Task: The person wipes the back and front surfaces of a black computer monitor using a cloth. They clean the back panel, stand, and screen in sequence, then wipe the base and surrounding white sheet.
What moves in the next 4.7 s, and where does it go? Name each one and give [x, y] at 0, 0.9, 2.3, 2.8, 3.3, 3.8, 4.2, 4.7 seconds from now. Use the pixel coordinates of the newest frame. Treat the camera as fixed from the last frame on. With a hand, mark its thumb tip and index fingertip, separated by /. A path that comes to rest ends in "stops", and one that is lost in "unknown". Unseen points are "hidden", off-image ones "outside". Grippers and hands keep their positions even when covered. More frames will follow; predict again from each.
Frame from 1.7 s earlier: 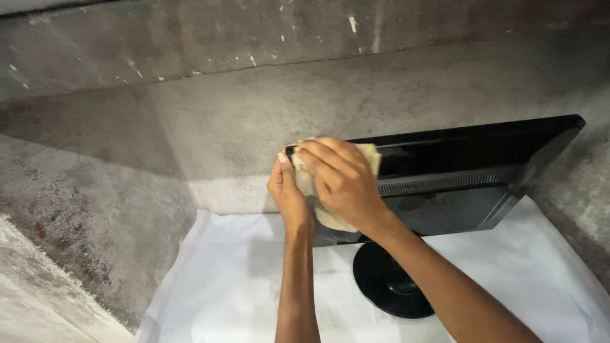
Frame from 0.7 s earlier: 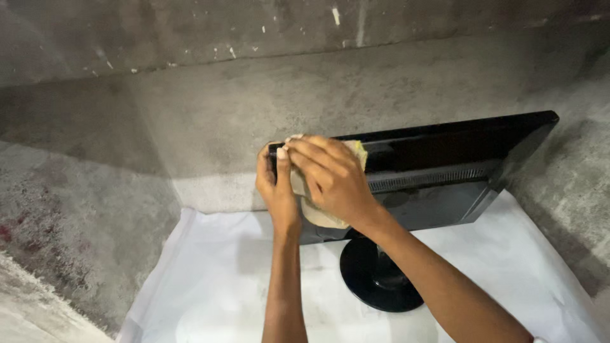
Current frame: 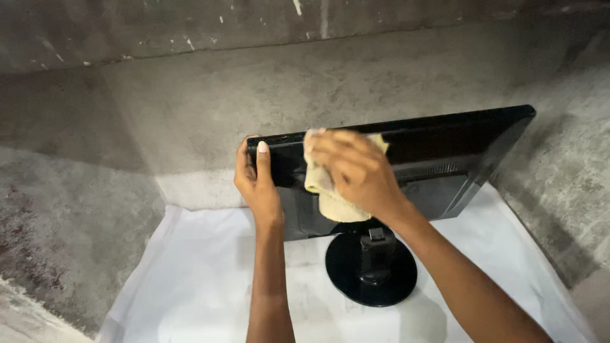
pale yellow cleaning cloth: [341, 176] [349, 183] [375, 176] [386, 178] [395, 175] [399, 174] [383, 177] [393, 173]
left hand: [262, 148]/[260, 138] [259, 150]/[258, 140] [329, 130]/[320, 127] [323, 137]/[320, 134] stops
right hand: [324, 159]/[314, 156] [327, 172]/[315, 163] [358, 160]/[343, 152] [371, 163]/[353, 155] [372, 166]/[362, 147] [382, 163]/[372, 142] [367, 173]/[365, 139] [378, 161]/[378, 129]

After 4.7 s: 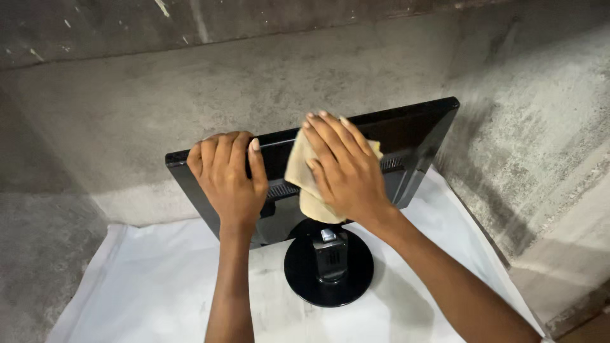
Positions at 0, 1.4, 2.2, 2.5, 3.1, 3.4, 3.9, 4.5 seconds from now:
pale yellow cleaning cloth: [328, 173] [374, 153] [369, 165] [367, 151] [362, 161] [389, 152] [402, 148] [398, 154]
left hand: [253, 139]/[250, 136] [327, 132]/[317, 112] [333, 133]/[323, 116] stops
right hand: [312, 161]/[309, 129] [360, 130]/[362, 103] [360, 160]/[355, 124] [361, 131]/[363, 100] [356, 155]/[353, 120] [385, 124]/[382, 101] [401, 131]/[388, 98] [377, 152]/[375, 118]

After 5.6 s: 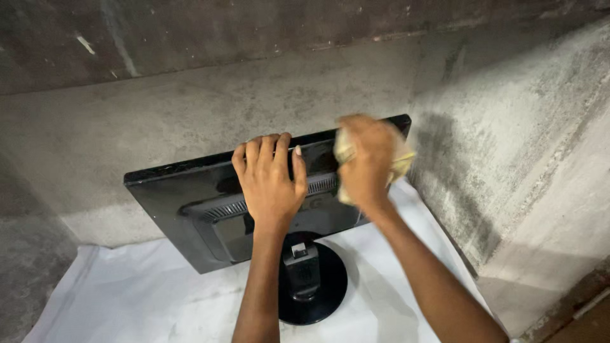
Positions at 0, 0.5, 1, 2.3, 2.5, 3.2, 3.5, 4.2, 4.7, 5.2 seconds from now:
pale yellow cleaning cloth: [370, 160] [387, 159] [394, 150] [393, 153] [381, 181] [386, 170] [377, 199] [377, 200] [378, 204] [381, 208]
left hand: [297, 151]/[286, 136] [296, 152]/[285, 136] [295, 151]/[285, 136] [292, 150]/[282, 135] [292, 150]/[281, 135] [295, 151]/[283, 134] [295, 152]/[284, 136] [339, 198]/[333, 175] stops
right hand: [353, 153]/[340, 122] [388, 154]/[379, 117] [399, 140]/[404, 113] [391, 150]/[397, 127] [381, 179]/[384, 156] [388, 172]/[387, 154] [379, 196]/[381, 180] [374, 194]/[383, 178] [376, 198]/[386, 183] [376, 204]/[388, 188]

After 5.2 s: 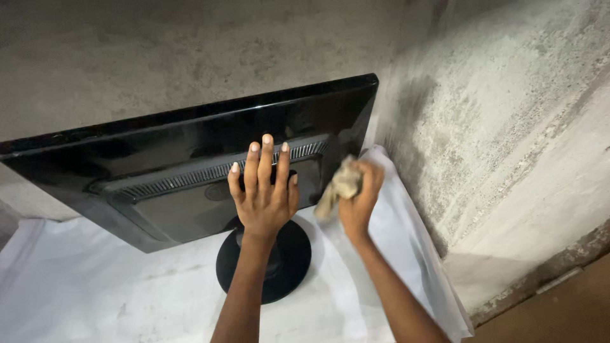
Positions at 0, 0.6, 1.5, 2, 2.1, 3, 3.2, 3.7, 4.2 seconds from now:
pale yellow cleaning cloth: [343, 185] [330, 196] [166, 207] [130, 209] [119, 208] [150, 227] [182, 236] [226, 230] [261, 210]
left hand: [291, 173]/[282, 144] [291, 175]/[284, 146] [101, 229]/[93, 200] [58, 235]/[87, 202] [56, 235]/[87, 202] [84, 229]/[91, 203] [98, 227]/[88, 202] [116, 223]/[85, 201] [196, 213]/[188, 184]
right hand: [339, 179]/[352, 164] [330, 190]/[338, 172] [159, 213]/[121, 189] [110, 215]/[77, 196] [94, 213]/[55, 192] [137, 226]/[95, 210] [175, 241]/[135, 234] [223, 232]/[183, 231] [247, 212]/[213, 205]

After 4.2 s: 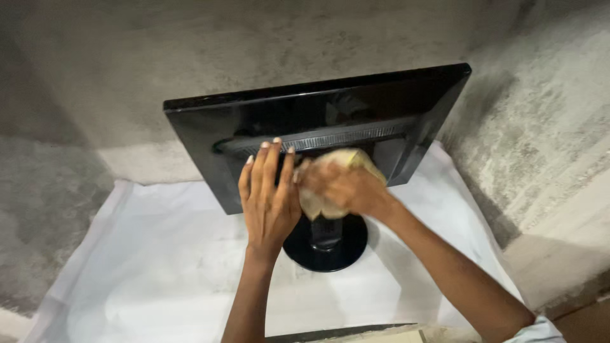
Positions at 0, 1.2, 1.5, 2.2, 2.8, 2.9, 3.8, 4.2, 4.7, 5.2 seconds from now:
pale yellow cleaning cloth: [338, 182] [350, 188] [371, 165] [363, 176] [387, 156] [376, 168] [343, 206] [303, 211] [233, 201] [278, 225]
left hand: [293, 176]/[289, 150] [299, 170]/[287, 148] [300, 170]/[288, 148] [299, 171]/[286, 149] [332, 165]/[319, 135] [338, 161]/[330, 131] [347, 160]/[337, 131] [280, 198]/[268, 173] [190, 204]/[215, 192] [216, 210]/[223, 200]
right hand: [324, 184]/[299, 174] [343, 195]/[323, 184] [357, 170]/[346, 156] [355, 192]/[339, 179] [389, 156]/[374, 139] [363, 183]/[366, 160] [344, 201]/[341, 181] [256, 226]/[262, 203] [225, 202]/[204, 191] [274, 244]/[266, 228]

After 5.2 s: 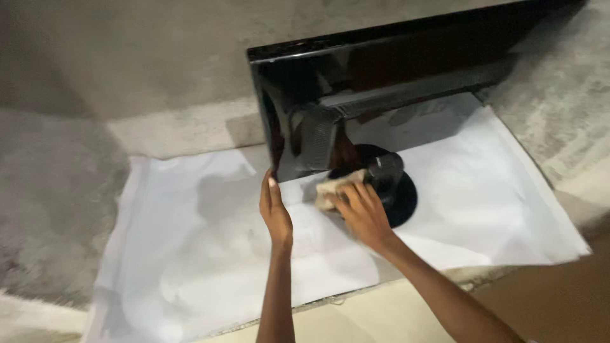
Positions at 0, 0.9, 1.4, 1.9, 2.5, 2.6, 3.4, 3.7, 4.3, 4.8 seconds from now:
pale yellow cleaning cloth: [340, 190] [362, 213] [381, 223] [435, 216] [409, 183] [409, 185] [419, 191] [395, 183] [415, 183] [401, 238]
left hand: [273, 181]/[270, 169] [324, 194]/[316, 184] [326, 196]/[317, 184] [355, 192]/[344, 177] [357, 193]/[348, 178] [356, 192]/[348, 177] [350, 189]/[333, 174] [350, 192]/[333, 175] [347, 192]/[336, 173] [340, 192]/[329, 175]
right hand: [337, 209]/[328, 194] [326, 200]/[329, 176] [349, 223]/[345, 197] [414, 206]/[405, 192] [379, 178]/[376, 165] [379, 180]/[376, 168] [391, 184]/[388, 182] [377, 180]/[373, 180] [389, 180]/[385, 174] [378, 237]/[374, 215]

